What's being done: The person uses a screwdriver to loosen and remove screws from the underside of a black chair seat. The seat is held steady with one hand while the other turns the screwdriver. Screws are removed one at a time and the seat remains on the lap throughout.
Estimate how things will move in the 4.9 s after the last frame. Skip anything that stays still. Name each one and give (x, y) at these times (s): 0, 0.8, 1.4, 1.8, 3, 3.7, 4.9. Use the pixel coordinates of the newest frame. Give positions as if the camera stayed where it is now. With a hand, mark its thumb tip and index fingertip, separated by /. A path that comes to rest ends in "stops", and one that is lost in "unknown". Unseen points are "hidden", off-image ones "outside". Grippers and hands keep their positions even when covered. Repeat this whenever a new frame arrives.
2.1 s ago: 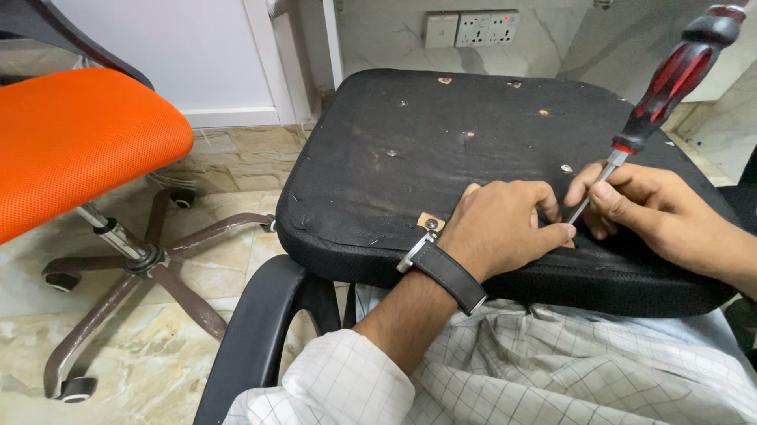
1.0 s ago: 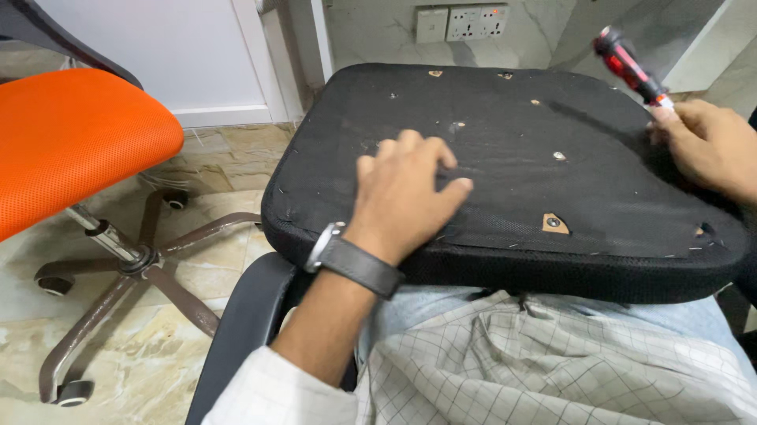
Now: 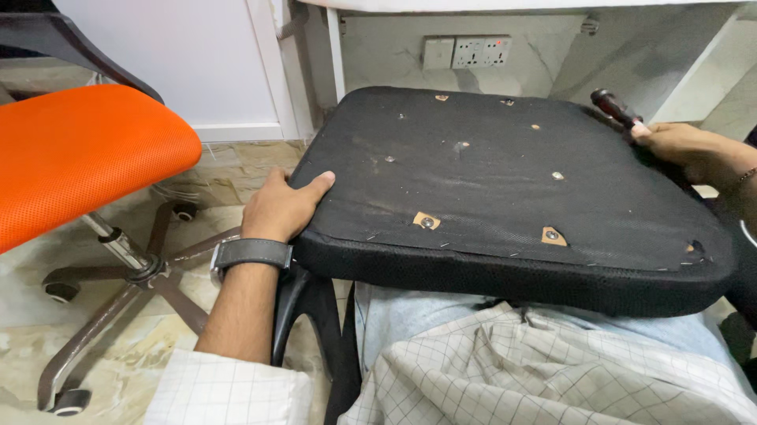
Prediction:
red and black screwdriver: (625, 117) (704, 148) (716, 182) (655, 111) (591, 107) (588, 105) (576, 102)
black chair seat: (504, 189) (510, 202) (502, 216) (496, 220) stops
left hand: (327, 180)/(283, 182) (302, 133)/(290, 139) (360, 154)/(331, 133) (556, 234)/(545, 206) (525, 212)/(509, 206) stops
right hand: (638, 133)/(641, 152) (710, 183)/(698, 201) (727, 218)/(709, 243) (732, 131)/(714, 162) (542, 162)/(533, 180) (531, 171)/(533, 176) (539, 159)/(533, 167)

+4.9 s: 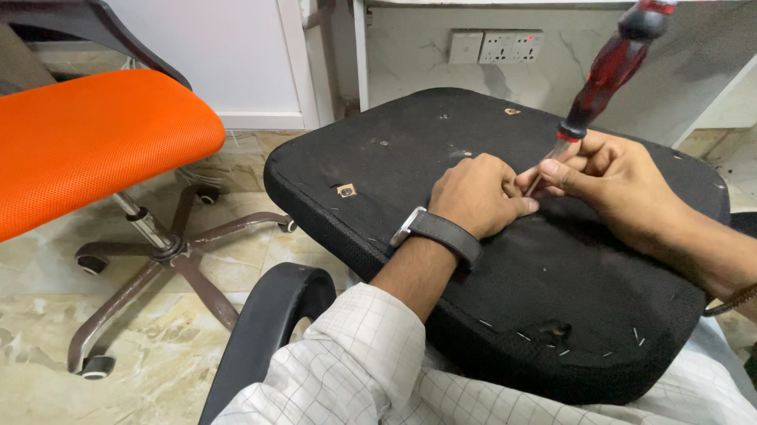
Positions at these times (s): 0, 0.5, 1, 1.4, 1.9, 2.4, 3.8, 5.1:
red and black screwdriver: (588, 106) (575, 114) (576, 111) (569, 113) (598, 112) (600, 112) (581, 112) (568, 113)
right hand: (549, 161)/(543, 169) (545, 170)/(540, 171) (539, 174)/(538, 176) (540, 171)/(527, 169) (552, 158)/(543, 163) (550, 167)/(553, 170) (555, 157)/(536, 161) (547, 168)/(542, 167)

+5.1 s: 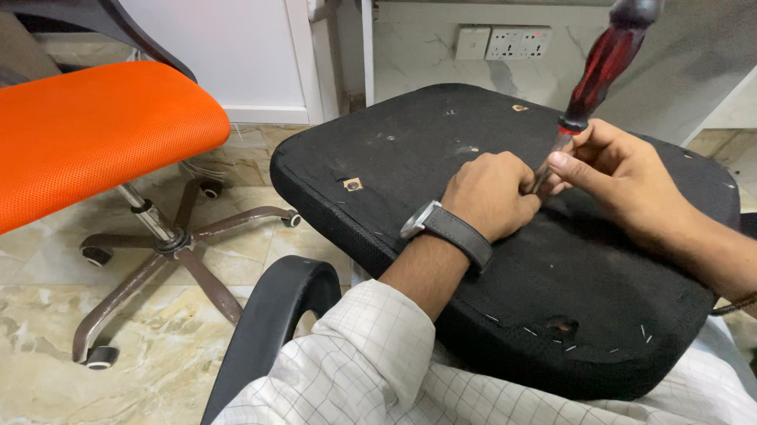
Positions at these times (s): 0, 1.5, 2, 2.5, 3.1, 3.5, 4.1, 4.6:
red and black screwdriver: (582, 104) (607, 102) (618, 106) (615, 108) (594, 101) (599, 101) (603, 104) (593, 103)
right hand: (558, 160)/(554, 160) (553, 168)/(544, 150) (556, 161)/(553, 166) (548, 176)/(554, 171) (558, 165)/(559, 154) (560, 160)/(563, 158) (558, 165)/(559, 159) (557, 166)/(548, 165)

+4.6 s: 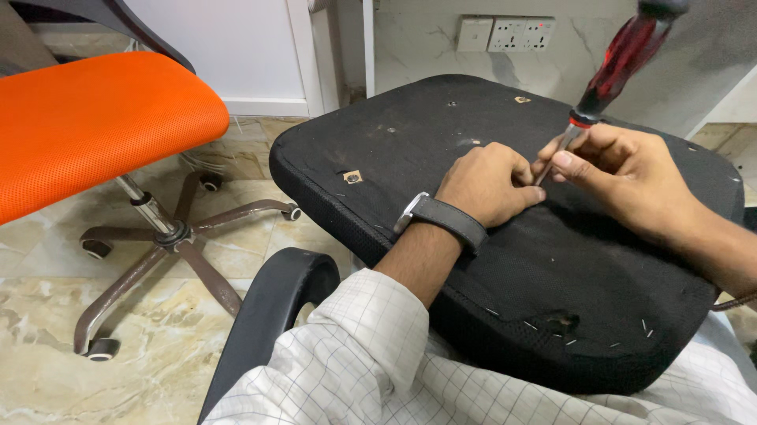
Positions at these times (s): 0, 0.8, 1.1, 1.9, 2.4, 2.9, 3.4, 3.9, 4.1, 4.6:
red and black screwdriver: (597, 97) (596, 99) (604, 100) (592, 96) (612, 101) (590, 96) (596, 97) (607, 99) (592, 98) (596, 95)
right hand: (560, 161)/(551, 160) (554, 164)/(547, 161) (562, 159)/(547, 162) (565, 153)/(548, 153) (573, 149)/(553, 152) (562, 158)/(551, 146) stops

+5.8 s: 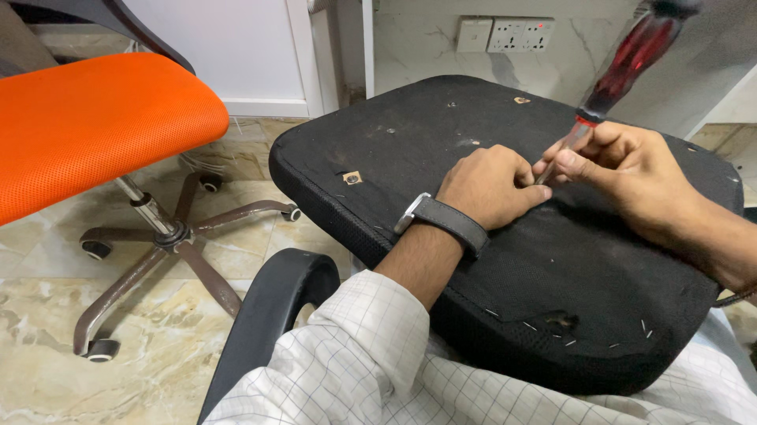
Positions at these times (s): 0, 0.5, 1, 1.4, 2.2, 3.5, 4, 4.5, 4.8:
red and black screwdriver: (603, 97) (603, 98) (602, 97) (597, 93) (601, 95) (632, 100) (622, 99) (607, 101) (604, 96)
right hand: (564, 155)/(552, 159) (562, 151)/(553, 157) (568, 148)/(556, 148) (567, 150)/(550, 149) (557, 157)/(552, 150) (578, 137)/(572, 154) (567, 150)/(568, 156) (562, 159)/(559, 152) (568, 152)/(554, 148)

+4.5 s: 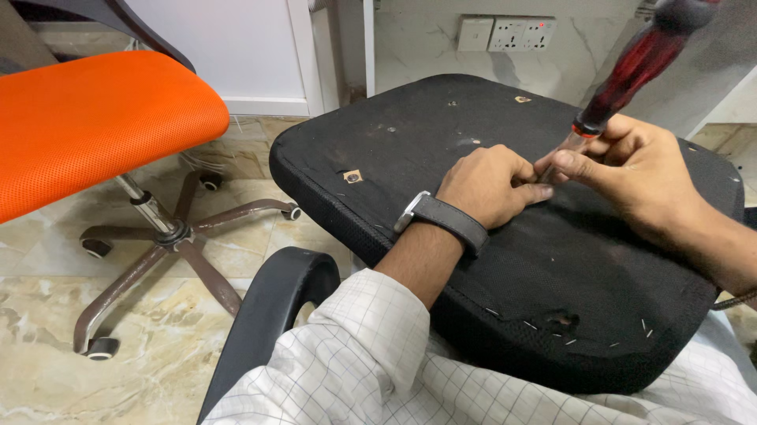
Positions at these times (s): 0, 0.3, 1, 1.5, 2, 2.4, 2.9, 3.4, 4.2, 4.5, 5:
right hand: (563, 159)/(560, 152) (569, 152)/(555, 149) (569, 154)/(557, 155) (569, 145)/(579, 142) (568, 142)/(558, 159) (571, 146)/(552, 161) (570, 147)/(553, 155) (560, 158)/(554, 164) (563, 152)/(556, 158) (572, 147)/(550, 151) (571, 145)/(552, 151)

